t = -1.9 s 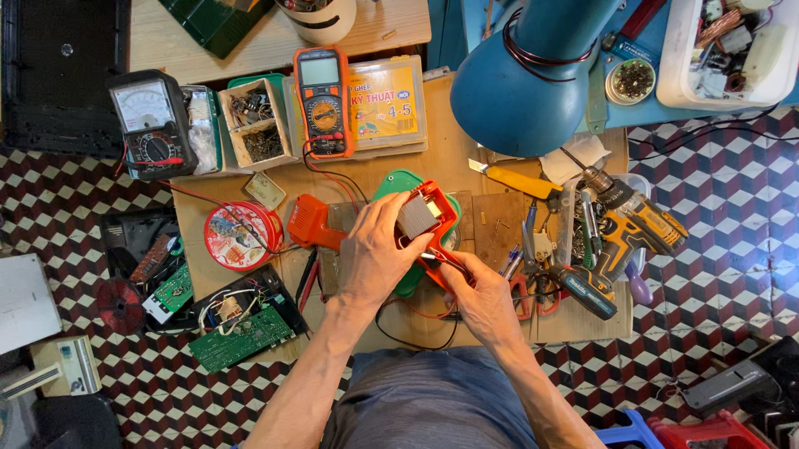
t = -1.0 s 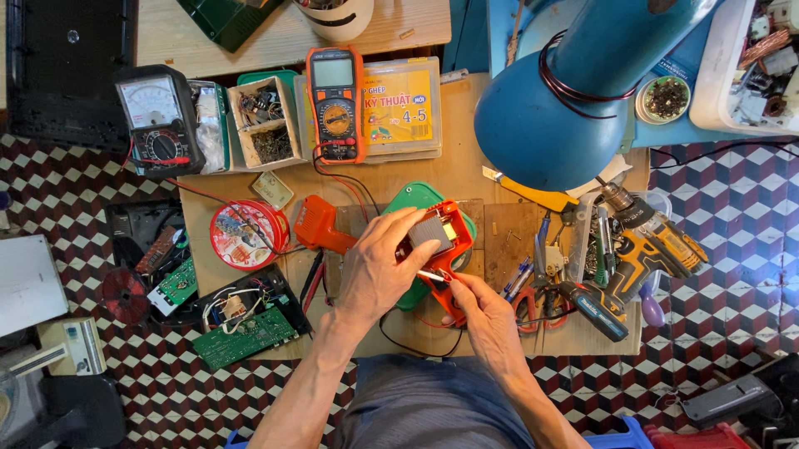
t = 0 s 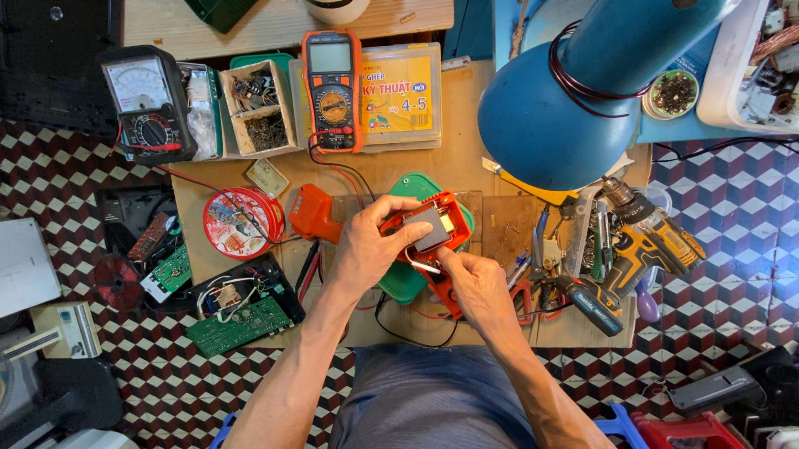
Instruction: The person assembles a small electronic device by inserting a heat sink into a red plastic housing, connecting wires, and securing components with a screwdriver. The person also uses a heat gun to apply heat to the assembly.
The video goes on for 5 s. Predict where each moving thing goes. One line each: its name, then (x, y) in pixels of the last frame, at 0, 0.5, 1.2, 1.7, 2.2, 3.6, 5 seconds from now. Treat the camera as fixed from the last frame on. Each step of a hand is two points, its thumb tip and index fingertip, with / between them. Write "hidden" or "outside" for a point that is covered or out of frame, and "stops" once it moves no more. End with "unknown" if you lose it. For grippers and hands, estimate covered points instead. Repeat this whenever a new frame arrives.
left hand: (425, 227)/(416, 204) (426, 229)/(418, 206) (439, 257)/(421, 207) (436, 254)/(420, 207) (434, 250)/(419, 207) (428, 221)/(411, 198) (428, 220)/(410, 192)
right hand: (442, 249)/(434, 274) (442, 249)/(430, 269) (455, 256)/(439, 272) (447, 258)/(432, 273) (448, 260)/(432, 271) (562, 109)/(572, 99) (469, 193)/(464, 176)

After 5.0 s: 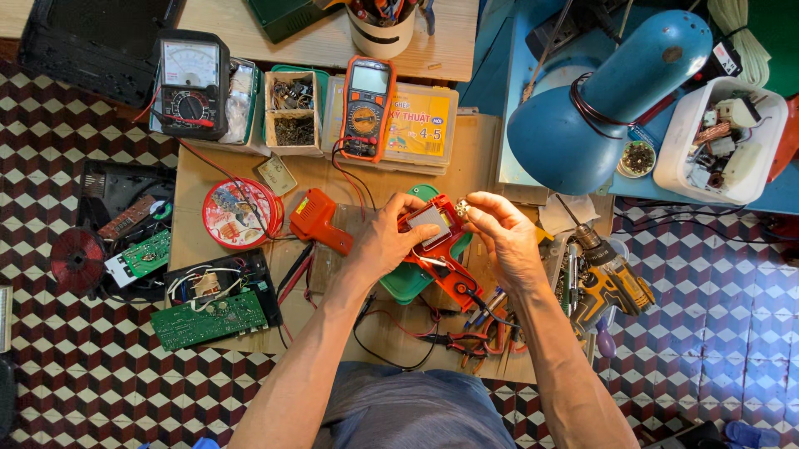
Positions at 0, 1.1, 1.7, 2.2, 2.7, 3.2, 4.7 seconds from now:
small cream perforated terminal board: (463, 210) (451, 216) stops
left hand: (437, 229)/(422, 205) (435, 231)/(420, 208) (433, 230)/(420, 206) (431, 230)/(417, 204) (440, 249)/(417, 209) (445, 246)/(422, 202) (430, 283)/(441, 273)
right hand: (475, 211)/(471, 198) (459, 225)/(461, 216) (449, 210)/(457, 217) (496, 225)/(484, 226) (465, 258)/(461, 249) (461, 251)/(460, 245) (450, 281)/(451, 264)

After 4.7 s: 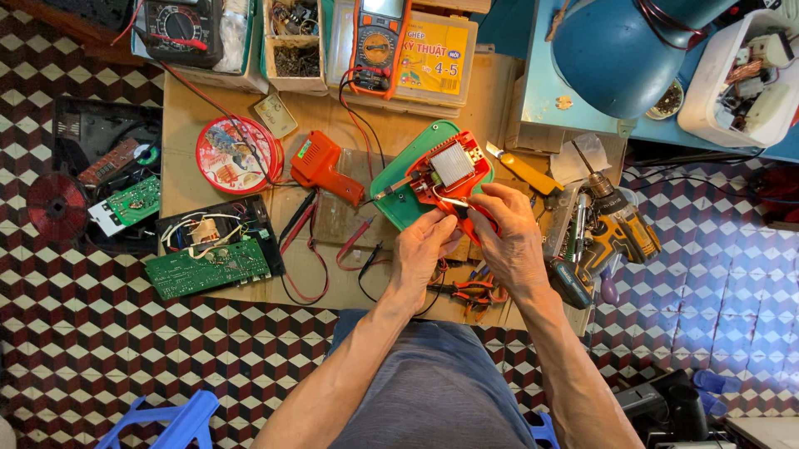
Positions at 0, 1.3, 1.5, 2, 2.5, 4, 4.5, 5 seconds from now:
right hand: (472, 214)/(474, 197) (456, 216)/(472, 199) (457, 210)/(472, 198) (457, 204)/(470, 195) (455, 206)/(468, 193) (478, 212)/(476, 201) (491, 220)/(484, 211) (488, 222)/(484, 208)

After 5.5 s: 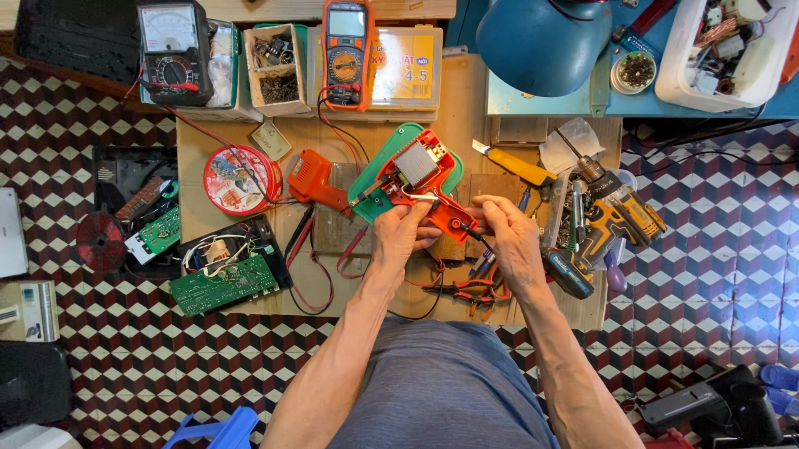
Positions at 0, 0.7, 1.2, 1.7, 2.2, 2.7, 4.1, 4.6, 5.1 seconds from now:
left hand: (425, 200)/(432, 211) (427, 193)/(436, 206) (426, 194)/(435, 208) (426, 192)/(435, 207) (427, 190)/(434, 207) (425, 189)/(435, 206) (426, 179)/(434, 206) stops
right hand: (487, 201)/(473, 197) (437, 196)/(438, 183) (432, 196)/(434, 180) (437, 181)/(441, 178) (441, 176)/(443, 175) (436, 186)/(435, 173) (452, 179)/(452, 184) (452, 183)/(450, 185) (443, 184)/(448, 189)

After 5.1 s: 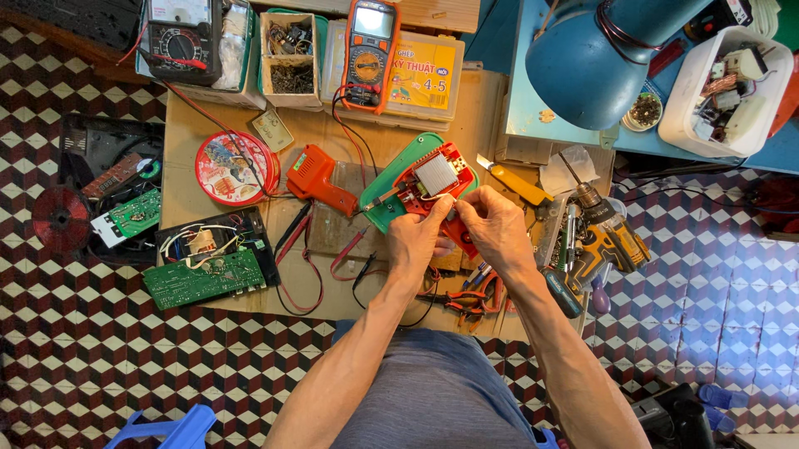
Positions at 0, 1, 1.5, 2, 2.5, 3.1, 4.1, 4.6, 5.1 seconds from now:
left hand: (446, 198)/(447, 223) (445, 198)/(445, 225) (436, 203)/(443, 221) (433, 207)/(427, 199) (427, 201)/(424, 199) (427, 197)/(422, 196) (427, 196)/(422, 194) (427, 196)/(422, 194) (425, 219)/(421, 217)
right hand: (459, 204)/(462, 208) (466, 202)/(463, 199) (459, 200)/(456, 194) (457, 199)/(462, 195) (448, 204)/(454, 189) (448, 205)/(454, 199) (438, 200)/(441, 191) (443, 202)/(450, 196) (469, 211)/(473, 205)

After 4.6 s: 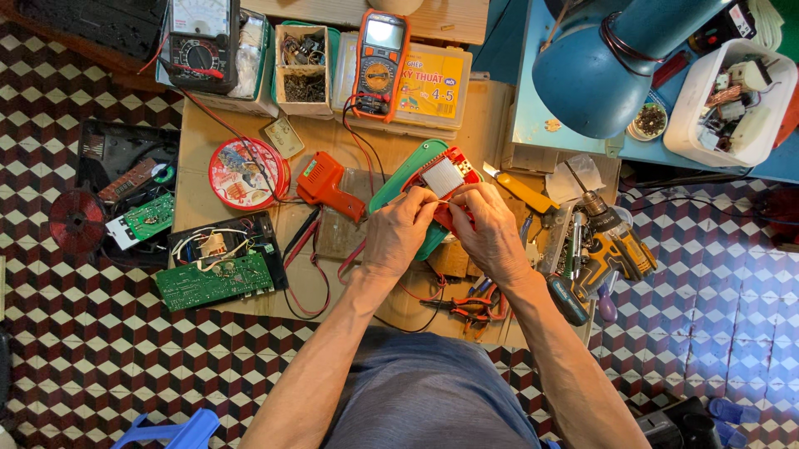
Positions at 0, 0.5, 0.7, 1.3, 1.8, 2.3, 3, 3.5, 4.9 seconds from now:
left hand: (435, 203)/(430, 201) (433, 226)/(429, 224) (442, 215)/(444, 218) (436, 211)/(432, 207) (449, 206)/(423, 205) (432, 225)/(418, 225) (448, 199)/(445, 201) (444, 200)/(446, 199) (436, 209)/(438, 205)
right hand: (451, 209)/(458, 204) (476, 218)/(480, 212) (469, 217)/(477, 212) (466, 215)/(474, 213) (464, 210)/(475, 213) (463, 211)/(474, 213) (461, 212)/(470, 214) (462, 210)/(470, 217) (458, 205)/(456, 224)

